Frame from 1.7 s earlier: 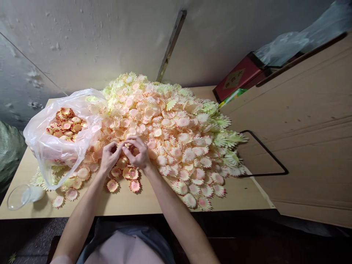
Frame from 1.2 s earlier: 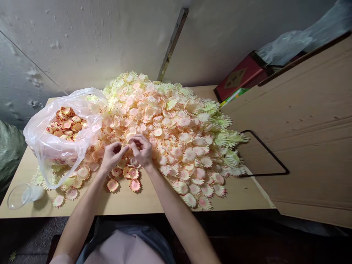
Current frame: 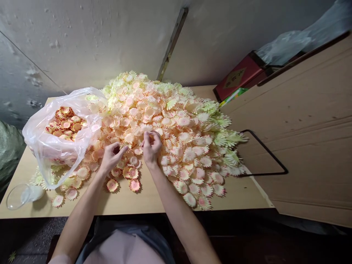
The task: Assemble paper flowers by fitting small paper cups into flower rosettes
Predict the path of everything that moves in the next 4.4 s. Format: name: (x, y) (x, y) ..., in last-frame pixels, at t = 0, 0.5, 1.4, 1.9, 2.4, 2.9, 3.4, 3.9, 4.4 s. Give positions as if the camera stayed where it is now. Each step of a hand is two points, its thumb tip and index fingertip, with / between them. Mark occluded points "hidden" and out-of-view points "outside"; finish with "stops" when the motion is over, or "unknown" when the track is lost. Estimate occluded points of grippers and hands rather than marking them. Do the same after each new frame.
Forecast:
left hand: (128, 147)/(120, 154) (123, 143)/(114, 153) (123, 142)/(117, 152) (126, 144)/(120, 152) (126, 145)/(117, 154) (124, 143)/(119, 154) (120, 142)/(122, 151) (123, 144)/(121, 153) (121, 142)/(123, 147)
right hand: (142, 136)/(140, 130) (123, 149)/(125, 139) (129, 144)/(130, 137) (128, 143)/(127, 143) (144, 135)/(146, 128) (124, 149)/(122, 146) (125, 146)/(123, 146) (124, 147)/(126, 140) (127, 144)/(127, 147)

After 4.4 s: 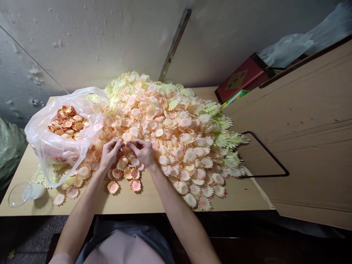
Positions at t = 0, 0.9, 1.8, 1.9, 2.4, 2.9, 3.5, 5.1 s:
left hand: (123, 142)/(125, 146) (130, 148)/(127, 149) (124, 144)/(123, 145) (125, 144)/(124, 145) (126, 144)/(126, 144) (130, 148)/(128, 146) (125, 144)/(125, 147) (126, 145)/(125, 146)
right hand: (129, 144)/(128, 146) (133, 140)/(135, 151) unknown

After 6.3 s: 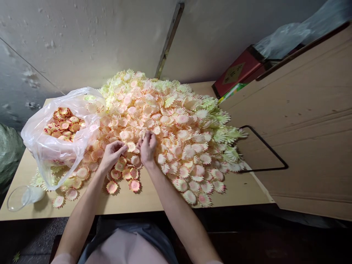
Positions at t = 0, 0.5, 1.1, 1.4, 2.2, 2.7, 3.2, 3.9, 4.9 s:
right hand: (150, 130)/(147, 137) (125, 145)/(131, 136) (126, 143)/(128, 148) (125, 144)/(130, 151) (126, 142)/(129, 148) (126, 143)/(125, 143) (135, 135)/(134, 138) (125, 144)/(126, 139) (127, 142)/(133, 153)

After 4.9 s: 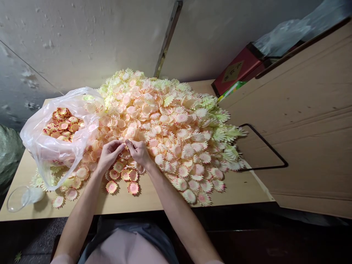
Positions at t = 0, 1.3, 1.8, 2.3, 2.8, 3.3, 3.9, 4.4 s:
right hand: (126, 142)/(133, 152) (134, 137)/(136, 134) (129, 138)/(130, 144) (129, 138)/(134, 148) (127, 141)/(135, 151) (125, 142)/(124, 141) (139, 133)/(135, 138) unknown

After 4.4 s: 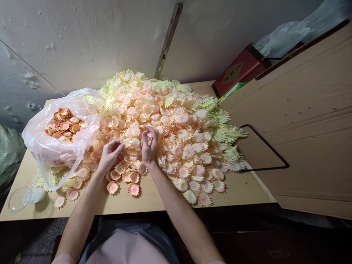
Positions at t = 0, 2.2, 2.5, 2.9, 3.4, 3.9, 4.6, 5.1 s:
left hand: (125, 146)/(122, 146) (106, 136)/(107, 139) (111, 137)/(110, 135) (119, 141)/(119, 138) (128, 149)/(127, 149) (107, 137)/(107, 136) (128, 154)/(129, 144) (117, 142)/(116, 135)

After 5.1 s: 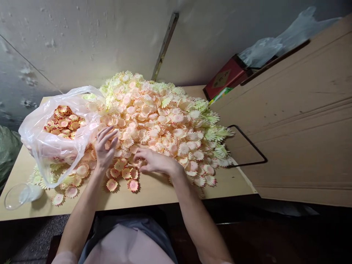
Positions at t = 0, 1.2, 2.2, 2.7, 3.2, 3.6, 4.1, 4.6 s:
red-edged pink paper cup stack: (134, 173) (134, 173) (134, 173) (134, 173) (135, 172) (132, 152) (119, 138) (117, 134)
left hand: (118, 139)/(118, 132) (117, 139)/(115, 132) (115, 137)/(106, 126) (123, 144)/(117, 129) (124, 144)/(118, 130) (134, 158)/(134, 147) (114, 136)/(117, 133) (114, 137)/(113, 129)
right hand: (142, 167)/(136, 164) (141, 152)/(133, 142) (137, 146)/(137, 142) (136, 154)/(132, 150) (136, 168)/(132, 166) (137, 153)/(140, 150) (145, 155)/(137, 148) (151, 164)/(152, 143)

